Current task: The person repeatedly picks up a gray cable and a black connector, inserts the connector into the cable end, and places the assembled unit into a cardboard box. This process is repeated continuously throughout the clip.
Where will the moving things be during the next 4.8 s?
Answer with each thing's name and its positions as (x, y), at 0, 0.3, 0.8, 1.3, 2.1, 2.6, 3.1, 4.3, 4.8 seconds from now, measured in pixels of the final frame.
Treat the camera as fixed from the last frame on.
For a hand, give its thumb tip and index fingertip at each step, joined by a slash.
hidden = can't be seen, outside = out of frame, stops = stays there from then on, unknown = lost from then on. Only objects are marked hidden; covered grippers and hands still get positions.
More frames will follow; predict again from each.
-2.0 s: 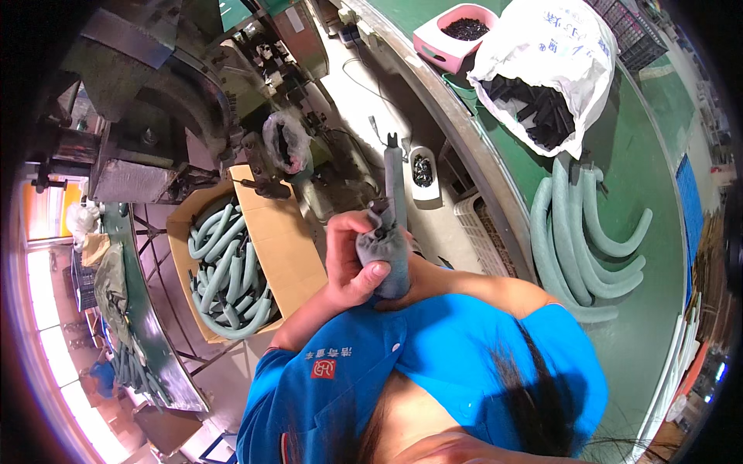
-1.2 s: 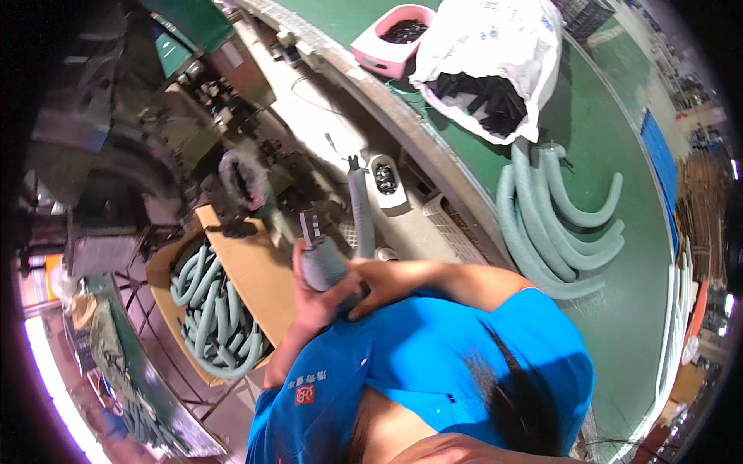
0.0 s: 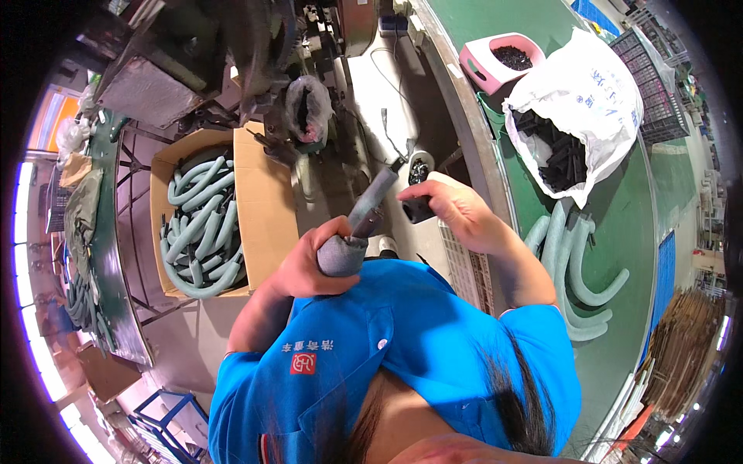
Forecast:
gray curved padded tube: (341, 253) (329, 265) (322, 274) (266, 207) (248, 193) (241, 194) (236, 199) (232, 206) (238, 206)
black plastic connector: (418, 209) (397, 223) (359, 246) (293, 187) (276, 164) (271, 161) (259, 163) (283, 130) (289, 122)
left hand: (356, 282)/(352, 249) (343, 291)/(342, 258) (333, 295)/(341, 262) (271, 215)/(269, 187) (251, 203)/(252, 176) (246, 205)/(246, 177) (241, 211)/(240, 185) (257, 171)/(263, 139) (251, 169)/(245, 141)
right hand: (423, 206)/(414, 199) (394, 233)/(396, 215) (356, 224)/(373, 225) (291, 161)/(306, 171) (309, 107)/(314, 102) (298, 116)/(300, 121) (270, 133)/(263, 126) (290, 105)/(293, 105) (297, 102)/(309, 107)

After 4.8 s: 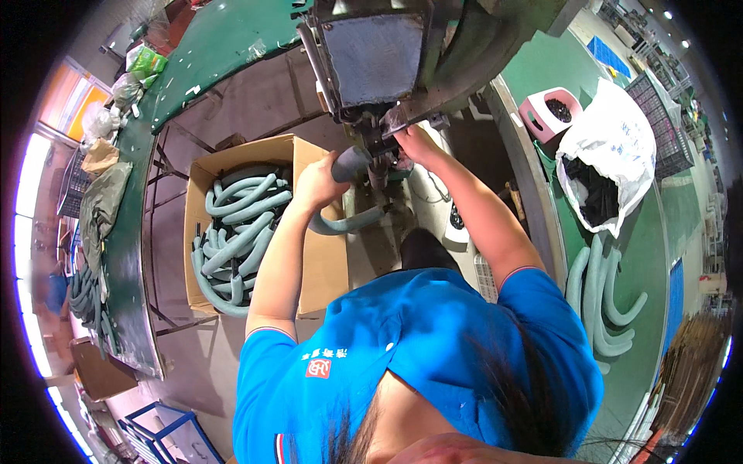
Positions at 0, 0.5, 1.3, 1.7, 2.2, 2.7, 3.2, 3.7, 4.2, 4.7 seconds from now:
gray curved padded tube: (323, 220) (319, 208) (280, 236) (231, 178) hidden hidden hidden hidden hidden hidden
black plastic connector: (383, 146) (391, 137) (320, 235) (251, 152) hidden hidden hidden hidden hidden hidden
gray curved padded tube: hidden hidden hidden (597, 290) (602, 293) (596, 286) (504, 284) (485, 269) (483, 271) (402, 268)
black plastic connector: hidden hidden hidden hidden hidden hidden hidden (567, 195) (525, 229) (502, 246)
left hand: (344, 184)/(338, 156) (345, 176)/(338, 150) (271, 233)/(276, 223) (238, 196)/(224, 165) (465, 265)/(473, 248) (557, 256)/(542, 192) (478, 302)/(477, 260) (471, 286)/(458, 255) (465, 283)/(461, 253) (429, 309)/(441, 282)
right hand: (391, 128)/(396, 136) (394, 122)/(401, 141) (359, 244)/(366, 250) (491, 247)/(496, 244) (588, 290)/(600, 288) (559, 257)/(564, 246) (575, 212)/(573, 209) (572, 182)/(574, 185) (537, 200)/(536, 215) (509, 215)/(511, 229)

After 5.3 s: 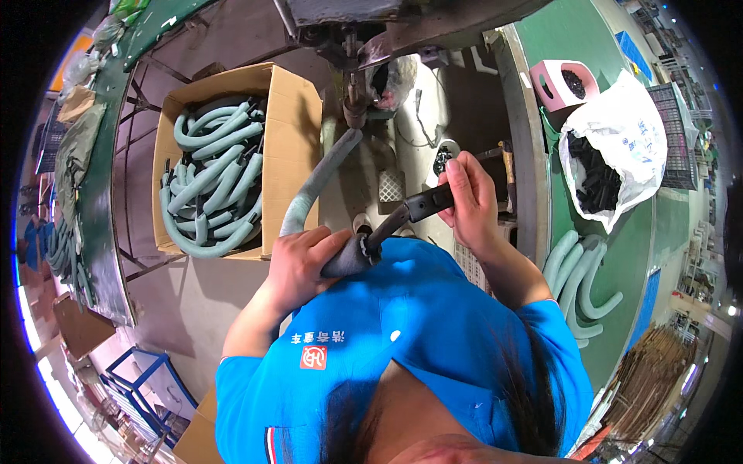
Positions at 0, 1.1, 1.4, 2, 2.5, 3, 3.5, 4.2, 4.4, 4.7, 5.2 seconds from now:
gray curved padded tube: (293, 220) (309, 173) (322, 186) (311, 185) (296, 182) (313, 110) (314, 96) (307, 115) (321, 107) (312, 110) (299, 154)
black plastic connector: (430, 202) (371, 198) (368, 174) (360, 165) (342, 155) (364, 99) (356, 94) (370, 85) (380, 82) (370, 85) (365, 132)
left hand: (340, 270)/(348, 237) (334, 213)/(333, 195) (324, 207)/(322, 186) (317, 205)/(313, 185) (304, 203)/(298, 177) (318, 131)/(315, 110) (315, 118)/(316, 91) (318, 123)/(318, 101) (323, 123)/(325, 98) (317, 121)/(317, 98) (303, 163)/(309, 135)
right hand: (449, 166)/(445, 186) (379, 186)/(379, 196) (380, 78)/(386, 73) (378, 67)/(387, 56) (352, 83)/(361, 79) (378, 78)/(374, 72) (379, 72)/(382, 61) (377, 81)/(378, 78) (390, 75)/(393, 68) (391, 68)/(391, 68) (364, 73)/(365, 73)

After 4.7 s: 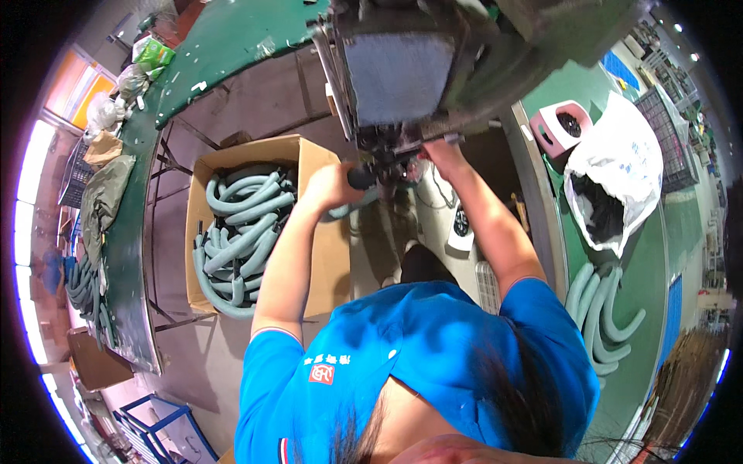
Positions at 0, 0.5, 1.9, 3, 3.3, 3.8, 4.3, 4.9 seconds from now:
gray curved padded tube: (355, 183) (351, 217) hidden hidden hidden hidden hidden hidden
black plastic connector: (398, 158) (399, 201) hidden hidden hidden hidden hidden hidden
gray curved padded tube: hidden hidden (460, 274) (517, 280) (517, 273) (478, 253) (480, 264) (470, 290)
black plastic connector: hidden hidden hidden hidden hidden hidden (571, 196) (536, 241)
left hand: (355, 191)/(353, 170) (347, 230)/(350, 204) (360, 243)/(355, 230) (570, 263)/(553, 217) (557, 296)/(555, 243) (487, 267)/(485, 232) (488, 290)/(490, 244) (475, 320)/(482, 266)
right hand: (413, 140)/(413, 139) (394, 148)/(395, 148) (538, 249)/(535, 238) (460, 312)/(459, 296) (464, 315)/(462, 295) (577, 221)/(578, 218) (576, 205)/(572, 196) (552, 235)/(535, 228)

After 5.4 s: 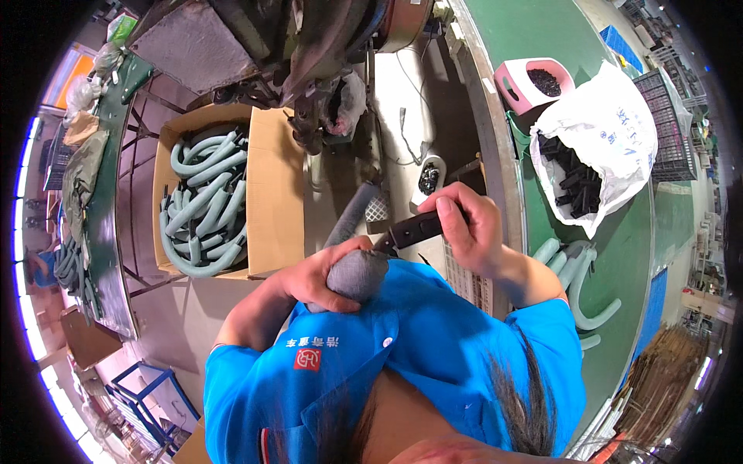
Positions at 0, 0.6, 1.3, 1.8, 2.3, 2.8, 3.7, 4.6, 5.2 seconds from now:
gray curved padded tube: (346, 273) (325, 276) (321, 265) (257, 213) (250, 188) (253, 200) (241, 203) (216, 245) hidden
black plastic connector: (418, 229) (388, 222) (369, 220) (318, 138) (310, 110) (320, 111) (308, 205) (235, 250) hidden
left hand: (355, 313)/(377, 266) (332, 311)/(359, 269) (325, 293)/(353, 247) (270, 187)/(302, 169) (264, 159)/(295, 140) (267, 151)/(295, 142) (272, 252)/(290, 213) (223, 263)/(221, 234) (348, 222)/(362, 185)
right hand: (438, 203)/(425, 209) (413, 182)/(397, 198) (382, 183)/(375, 202) (330, 117)/(331, 122) (325, 97)/(326, 83) (326, 92)/(333, 88) (302, 181)/(318, 192) (392, 226)/(403, 219) (493, 273)/(511, 271)

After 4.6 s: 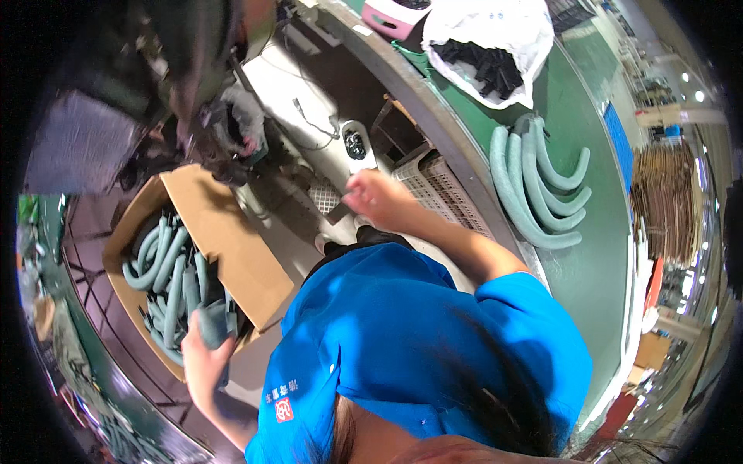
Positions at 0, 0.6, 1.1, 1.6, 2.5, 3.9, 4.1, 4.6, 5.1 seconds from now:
gray curved padded tube: (512, 206) (514, 205) (440, 214) (367, 261) (287, 274) (197, 285) (197, 281) (200, 284) (203, 289)
black plastic connector: hidden hidden hidden hidden (380, 243) (253, 210) (247, 204) (233, 199) (235, 201)
left hand: (230, 338)/(210, 314) (311, 224)/(302, 184) (354, 279)/(338, 232) (358, 269)/(340, 240) (342, 296)/(338, 272) (240, 281)/(224, 266) (237, 278)/(220, 263) stops
right hand: (351, 201)/(357, 190) (465, 188)/(479, 176) (472, 88)/(483, 87) (474, 84)/(476, 77) (383, 225)/(368, 232) (247, 107)/(246, 107) (247, 110)/(243, 114) (212, 147)/(219, 153) (209, 132)/(222, 145)

